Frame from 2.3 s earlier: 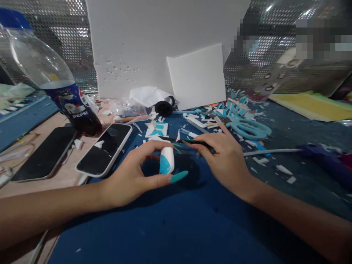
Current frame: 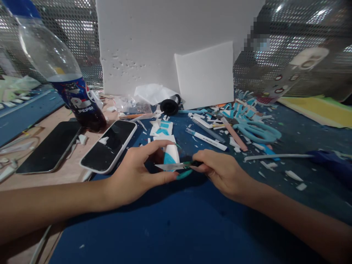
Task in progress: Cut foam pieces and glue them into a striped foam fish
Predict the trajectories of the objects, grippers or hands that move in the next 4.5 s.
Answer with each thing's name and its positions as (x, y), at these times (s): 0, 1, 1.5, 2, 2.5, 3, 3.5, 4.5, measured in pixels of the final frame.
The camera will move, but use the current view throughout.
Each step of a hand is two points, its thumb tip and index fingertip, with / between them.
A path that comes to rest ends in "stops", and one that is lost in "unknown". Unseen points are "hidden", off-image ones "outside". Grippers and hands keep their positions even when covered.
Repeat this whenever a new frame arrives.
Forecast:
blue and white foam piece: (171, 157) (171, 161) (175, 171) (174, 159) (172, 154) (173, 157) (175, 160) (175, 160)
green-handled craft knife: (186, 166) (189, 168) (191, 174) (187, 165) (186, 163) (187, 165) (189, 166) (187, 164)
left hand: (176, 170)/(175, 146) (177, 180)/(178, 161) (179, 188)/(181, 165) (181, 183)/(177, 152) (178, 170)/(179, 162) (179, 176)/(185, 160) (180, 175)/(181, 165) (180, 175)/(183, 161)

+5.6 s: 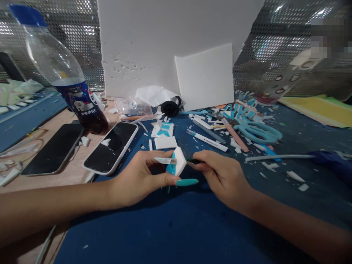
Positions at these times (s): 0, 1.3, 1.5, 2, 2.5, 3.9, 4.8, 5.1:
blue and white foam piece: (176, 162) (177, 164) (177, 163) (177, 169) (171, 157) (172, 163) (171, 158) (172, 161)
green-handled craft knife: (191, 161) (192, 158) (193, 158) (197, 143) (188, 161) (190, 161) (191, 155) (190, 157)
left hand: (184, 178)/(182, 177) (181, 175)/(175, 178) (177, 171)/(177, 168) (183, 180)/(181, 170) (179, 171)/(171, 161) (178, 175)/(176, 159) (176, 165)/(178, 158) (178, 170)/(183, 169)
right hand: (200, 159)/(191, 160) (199, 156)/(193, 160) (202, 155)/(195, 161) (204, 146)/(204, 157) (201, 158)/(197, 166) (203, 157)/(196, 163) (202, 153)/(194, 156) (202, 155)/(194, 157)

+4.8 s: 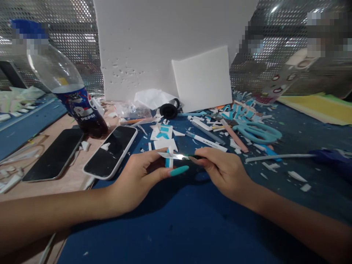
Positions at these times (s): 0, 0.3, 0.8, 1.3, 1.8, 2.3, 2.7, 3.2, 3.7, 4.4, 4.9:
blue and white foam piece: (169, 161) (171, 163) (173, 165) (174, 167) (174, 167) (173, 166) (170, 162) (169, 161) (173, 165) (174, 168) (173, 169)
green-handled craft knife: (190, 158) (188, 160) (187, 160) (189, 160) (193, 159) (189, 161) (196, 150) (190, 158) (189, 160) (187, 162) (188, 164)
left hand: (175, 168)/(177, 160) (177, 173)/(182, 171) (175, 172)/(178, 171) (176, 176)/(184, 171) (178, 176)/(181, 159) (177, 174)/(180, 156) (168, 167)/(176, 150) (172, 167)/(174, 141) (177, 175)/(176, 154) (178, 176)/(176, 162) (176, 178)/(175, 165)
right hand: (200, 155)/(193, 159) (201, 157)/(193, 159) (200, 158)/(193, 160) (200, 158)/(192, 161) (205, 155)/(204, 167) (200, 157)/(196, 163) (206, 150)/(205, 162) (203, 155)/(204, 168) (200, 159)/(196, 166) stops

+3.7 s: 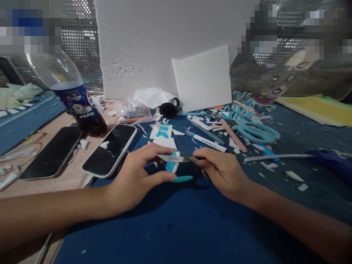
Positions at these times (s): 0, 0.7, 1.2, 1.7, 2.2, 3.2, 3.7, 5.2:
blue and white foam piece: (173, 164) (173, 167) (173, 167) (173, 167) (172, 163) (173, 161) (175, 171) (170, 162)
green-handled craft knife: (188, 159) (187, 161) (187, 162) (188, 162) (192, 152) (201, 152) (202, 152) (186, 167)
left hand: (176, 174)/(176, 153) (177, 175)/(176, 161) (176, 177)/(174, 164) (176, 178)/(176, 164) (176, 174)/(172, 153) (170, 169)/(169, 132) (171, 175)/(178, 162) (177, 176)/(174, 158)
right hand: (199, 158)/(195, 165) (198, 158)/(193, 163) (199, 159)/(193, 164) (198, 160)/(193, 165) (203, 151)/(203, 163) (185, 164)/(181, 165) (186, 165)/(178, 166) (195, 164)/(186, 166)

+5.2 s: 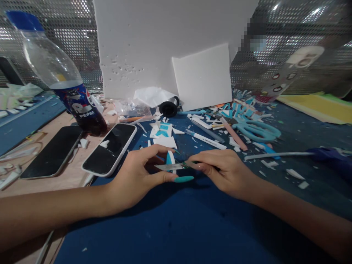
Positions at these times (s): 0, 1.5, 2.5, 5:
green-handled craft knife: (186, 166) (187, 162) (186, 163) (196, 143)
right hand: (195, 162)/(186, 164) (195, 161)/(187, 164) (196, 161)/(187, 164) (204, 141)/(197, 159)

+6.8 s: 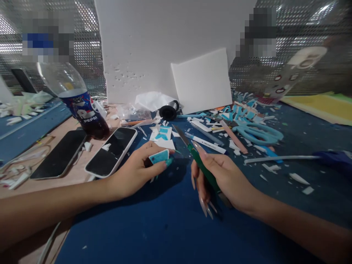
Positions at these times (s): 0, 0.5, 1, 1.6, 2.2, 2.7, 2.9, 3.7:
blue and white foam piece: (159, 157) (157, 156) (164, 165) (163, 162) (165, 164) (165, 164) (165, 166) (164, 162)
green-handled craft knife: (199, 160) (193, 165) (188, 171) (186, 171) (182, 174) stops
left hand: (168, 159)/(173, 156) (169, 162)/(170, 155) (170, 181)/(177, 155) (170, 178)/(169, 153) (171, 180)/(171, 158) (171, 180)/(171, 159) (171, 183)/(172, 160) (170, 180)/(170, 156)
right hand: (194, 146)/(195, 179) (189, 155)/(200, 192) (186, 162)/(192, 194) (184, 164)/(194, 194) (183, 170)/(196, 198) stops

